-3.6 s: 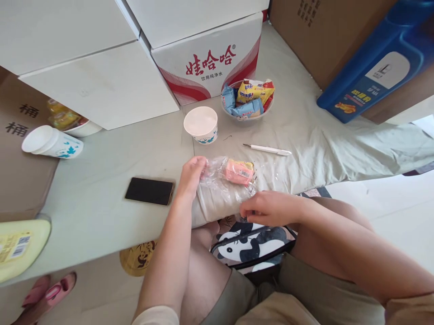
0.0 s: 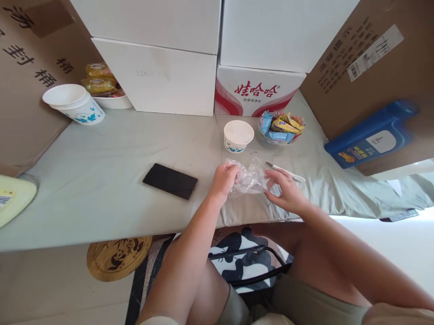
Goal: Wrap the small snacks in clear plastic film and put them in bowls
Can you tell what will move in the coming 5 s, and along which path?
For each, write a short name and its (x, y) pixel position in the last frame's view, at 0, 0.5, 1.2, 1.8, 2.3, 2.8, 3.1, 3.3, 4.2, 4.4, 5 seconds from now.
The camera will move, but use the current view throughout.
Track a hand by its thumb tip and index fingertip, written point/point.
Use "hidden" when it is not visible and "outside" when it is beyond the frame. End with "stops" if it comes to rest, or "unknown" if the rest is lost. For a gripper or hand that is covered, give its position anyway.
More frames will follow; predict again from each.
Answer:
clear plastic film sheet: (250, 178) (249, 172) (258, 174) (259, 176) (259, 180) (260, 190) (257, 196) (256, 199) (261, 184) (264, 184) (259, 191)
left hand: (239, 170)/(237, 176) (212, 157)/(204, 153) (225, 164)/(212, 158) (229, 167)/(217, 163) (228, 170)/(221, 170) (229, 180)/(227, 179) (226, 184)/(234, 175) (231, 185)/(241, 179) (256, 180)/(251, 176) (250, 177)/(245, 174) (246, 182)/(247, 179)
right hand: (270, 192)/(263, 179) (269, 200)/(263, 204) (289, 182)/(290, 169) (289, 176)/(291, 165) (295, 173)/(295, 167) (290, 180)/(289, 164) (287, 194)/(274, 174) (279, 197)/(268, 178) (277, 181)/(279, 183) (282, 182)/(277, 180) (280, 181)/(275, 175)

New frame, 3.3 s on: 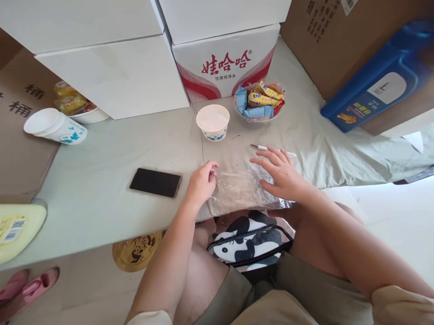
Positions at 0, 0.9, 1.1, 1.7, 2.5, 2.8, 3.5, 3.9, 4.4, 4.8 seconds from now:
clear plastic film sheet: (239, 188) (237, 173) (238, 173) (239, 180) (243, 177) (239, 175) (239, 176) (251, 157) (245, 173) (241, 167)
left hand: (213, 179)/(220, 170) (230, 170)/(228, 166) (220, 169)/(217, 166) (224, 173)/(225, 169) (234, 176)/(234, 176) (231, 174)/(230, 165) (226, 170)/(223, 171) (217, 161)/(210, 160) (243, 171)/(249, 168) (243, 172)/(236, 161)
right hand: (262, 181)/(248, 164) (251, 167)/(256, 168) (256, 167)/(253, 166) (259, 165)/(254, 160) (256, 160)/(251, 155) (245, 173)/(244, 169) (257, 166)/(257, 175) (258, 164)/(264, 165) (248, 171)/(252, 167) (240, 168)/(247, 171)

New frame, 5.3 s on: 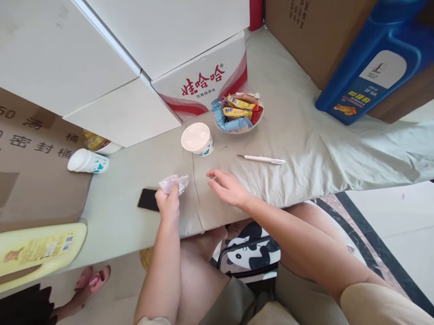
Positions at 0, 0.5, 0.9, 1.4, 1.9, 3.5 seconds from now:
white paper cup with blue print: (197, 139) (204, 139) (203, 135) (204, 140) (216, 107) (270, 48)
clear bowl of snacks: (237, 114) (237, 114) (237, 114) (239, 112) (262, 112) (286, 67)
left hand: (177, 181)/(176, 178) (203, 133)/(199, 136) (215, 151)/(212, 147) (209, 153)/(211, 150) (218, 121)/(216, 115) (225, 149)/(225, 139)
right hand: (209, 181)/(205, 179) (205, 197)/(203, 200) (233, 151)/(225, 146) (244, 148)/(237, 140) (277, 135)/(269, 137) (272, 105)/(276, 92)

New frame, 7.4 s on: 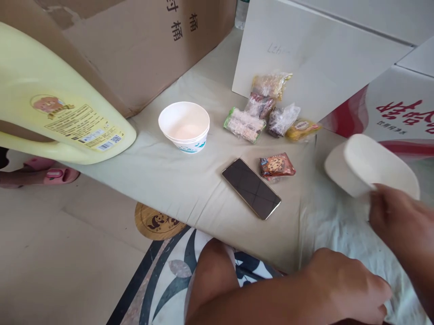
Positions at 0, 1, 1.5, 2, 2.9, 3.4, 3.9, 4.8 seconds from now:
white square bowl: (372, 170) (328, 153) stops
white paper cup with blue print: (184, 125) (185, 116) (207, 64) (291, 116) (412, 190) stops
white utility knife: (392, 237) (392, 237) (392, 237) (392, 237) (386, 229) (402, 236) (394, 225) (384, 232)
red-brown snack packet: (277, 166) (277, 166) (277, 166) (277, 166) (265, 155) (282, 171) (313, 210) (305, 190)
clear plastic film sheet: (277, 166) (277, 166) (277, 166) (277, 166) (286, 162) (318, 180) (350, 225) (334, 201)
left hand: (385, 309)/(374, 300) (372, 302)/(363, 302) (366, 308)/(362, 310) (394, 295)/(376, 288) (289, 173)/(286, 152) (325, 179)/(318, 174) (360, 239)/(336, 210) (346, 217)/(321, 180)
right hand: (362, 209)/(356, 186) (193, 138)/(192, 140) (223, 100)/(206, 100) unknown

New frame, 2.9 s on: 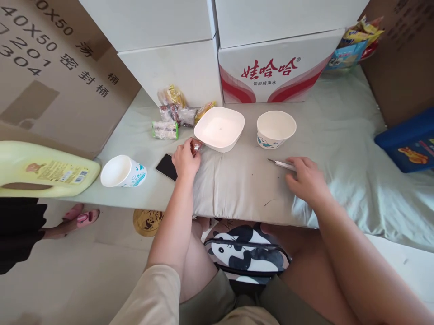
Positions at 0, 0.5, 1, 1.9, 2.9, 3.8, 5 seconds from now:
white utility knife: (283, 164) (266, 166) (241, 161) (235, 168) (262, 160) (268, 162) (268, 162)
red-brown snack packet: (195, 146) (189, 155) (223, 172) (214, 160) (226, 169) (222, 176) (233, 168)
clear plastic film sheet: (195, 146) (188, 152) (223, 172) (217, 160) (231, 172) (212, 170) (213, 163)
left hand: (198, 153)/(192, 139) (176, 151)/(194, 148) (223, 179)/(224, 166) (220, 168)/(210, 150) (228, 177)/(222, 156) (200, 158)/(205, 163) (199, 170)/(203, 172)
right hand: (289, 173)/(284, 162) (266, 173)/(265, 172) (230, 172)/(239, 164) (236, 172)/(234, 164) (267, 163)/(263, 158) (233, 177)/(228, 170) (252, 170)/(252, 172)

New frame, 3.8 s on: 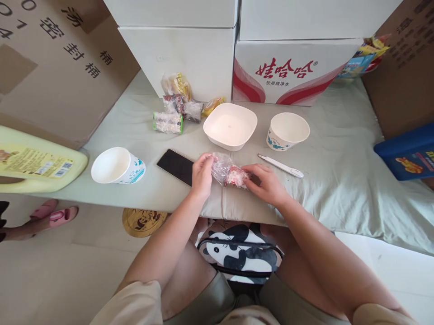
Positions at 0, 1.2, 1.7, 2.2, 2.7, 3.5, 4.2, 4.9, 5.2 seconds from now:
red-brown snack packet: (235, 176) (247, 168) (247, 168) (255, 189) (289, 170) (230, 139) stops
clear plastic film sheet: (224, 170) (228, 162) (240, 190) (238, 198) (241, 185) (233, 197) (251, 198) (253, 204) (256, 199)
left hand: (212, 156)/(216, 161) (213, 169)/(217, 171) (215, 175)/(218, 170) (242, 175)/(242, 181) (225, 163)/(226, 169) (232, 178)/(235, 179) (233, 168)/(232, 169) (219, 159)/(218, 149) (228, 177)/(233, 174)
right hand: (246, 178)/(240, 170) (268, 171)/(266, 173) (265, 194)/(269, 209) (255, 194)/(245, 178) (275, 174)/(286, 152) (247, 205)/(241, 194) (286, 190)/(290, 171) (293, 191)/(296, 173) (293, 190)/(291, 176)

